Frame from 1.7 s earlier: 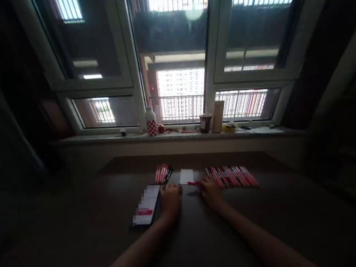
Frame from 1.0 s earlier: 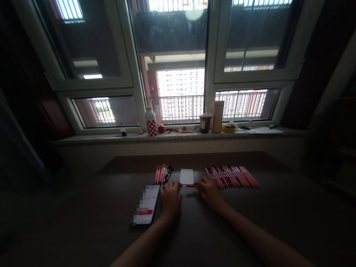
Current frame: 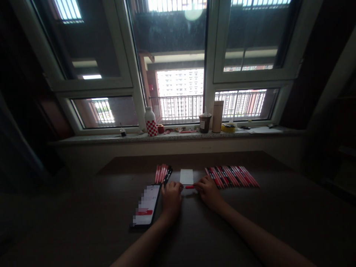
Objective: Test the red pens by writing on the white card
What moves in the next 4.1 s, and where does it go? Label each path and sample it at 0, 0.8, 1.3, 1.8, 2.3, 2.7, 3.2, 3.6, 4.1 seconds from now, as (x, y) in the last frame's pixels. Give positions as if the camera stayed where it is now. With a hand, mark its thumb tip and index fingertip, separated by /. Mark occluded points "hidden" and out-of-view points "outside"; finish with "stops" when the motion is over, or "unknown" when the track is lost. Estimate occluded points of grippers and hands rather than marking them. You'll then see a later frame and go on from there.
left hand: (179, 189)/(183, 189) (180, 190)/(185, 186) (181, 188)/(184, 188) (177, 188)/(180, 180) (179, 188)/(181, 184) (178, 188)/(181, 188) (179, 187)/(181, 188) (179, 187)/(182, 188) (181, 187)/(184, 187)

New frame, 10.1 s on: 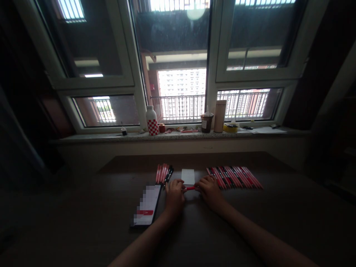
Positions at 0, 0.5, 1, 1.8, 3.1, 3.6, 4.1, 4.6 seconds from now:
red pen: (195, 188) (194, 187) (195, 188) (195, 187) (196, 182) (204, 184) stops
right hand: (196, 188)/(194, 188) (196, 187)/(193, 187) (196, 188)/(194, 187) (196, 187)/(194, 187) (197, 181)/(199, 180) (205, 174)/(206, 178) (219, 167)/(211, 178) (217, 168)/(212, 179)

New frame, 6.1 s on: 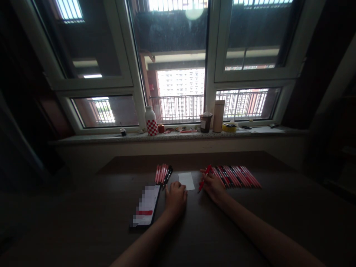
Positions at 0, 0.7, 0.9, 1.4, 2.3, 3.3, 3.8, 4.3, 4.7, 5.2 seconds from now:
white card: (186, 182) (188, 187) (188, 188) (190, 192) (191, 193) (191, 192) (191, 192) (191, 193) (191, 192) (190, 188)
right hand: (202, 174)/(204, 172) (201, 175)/(205, 174) (199, 177)/(199, 177) (197, 183)/(197, 181) (196, 186)/(194, 186) (197, 185)/(196, 185) (198, 185)/(197, 185) (199, 184)/(198, 186) (201, 176)/(198, 181) (201, 178)/(201, 174)

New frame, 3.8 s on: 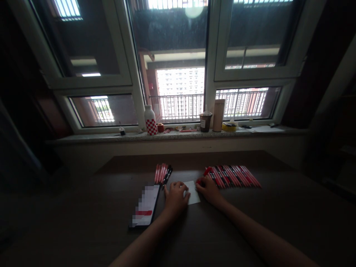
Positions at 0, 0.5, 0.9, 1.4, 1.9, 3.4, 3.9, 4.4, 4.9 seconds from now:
red pen: (204, 176) (205, 175) (206, 176) (206, 176) (202, 178) (202, 178) (196, 175) (193, 184) (190, 187)
white card: (191, 192) (191, 192) (191, 192) (189, 188) (189, 185) (188, 178) stops
left hand: (188, 193)/(189, 191) (188, 193)/(189, 191) (188, 193)/(190, 189) (189, 194)/(189, 192) (186, 192)/(188, 192) (188, 192)/(189, 186) (184, 188)/(184, 179) (184, 187)/(186, 178) (184, 186)/(186, 185)
right hand: (198, 185)/(196, 185) (198, 184)/(197, 185) (200, 176)/(198, 180) (200, 177)/(200, 174) (198, 182)/(207, 164) (198, 182)/(206, 164) (198, 183)/(196, 177) (201, 187)/(193, 184) (200, 189)/(194, 187)

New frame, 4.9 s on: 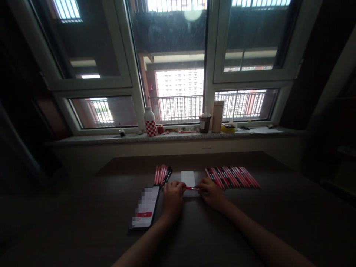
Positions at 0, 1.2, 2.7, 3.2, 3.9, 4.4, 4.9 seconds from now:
red pen: (190, 188) (207, 175) (208, 176) (209, 175) (210, 176) stops
left hand: (184, 187)/(186, 187) (184, 192)/(185, 181) (188, 194)/(190, 190) (189, 194)/(190, 189) (188, 193)/(189, 187) (182, 187)/(177, 181) (182, 188)/(174, 181)
right hand: (200, 191)/(194, 188) (208, 180)/(207, 178) (208, 180)/(207, 178) (209, 180)/(209, 177) (210, 179)/(209, 177) (203, 183)/(199, 180) (195, 190)/(190, 189)

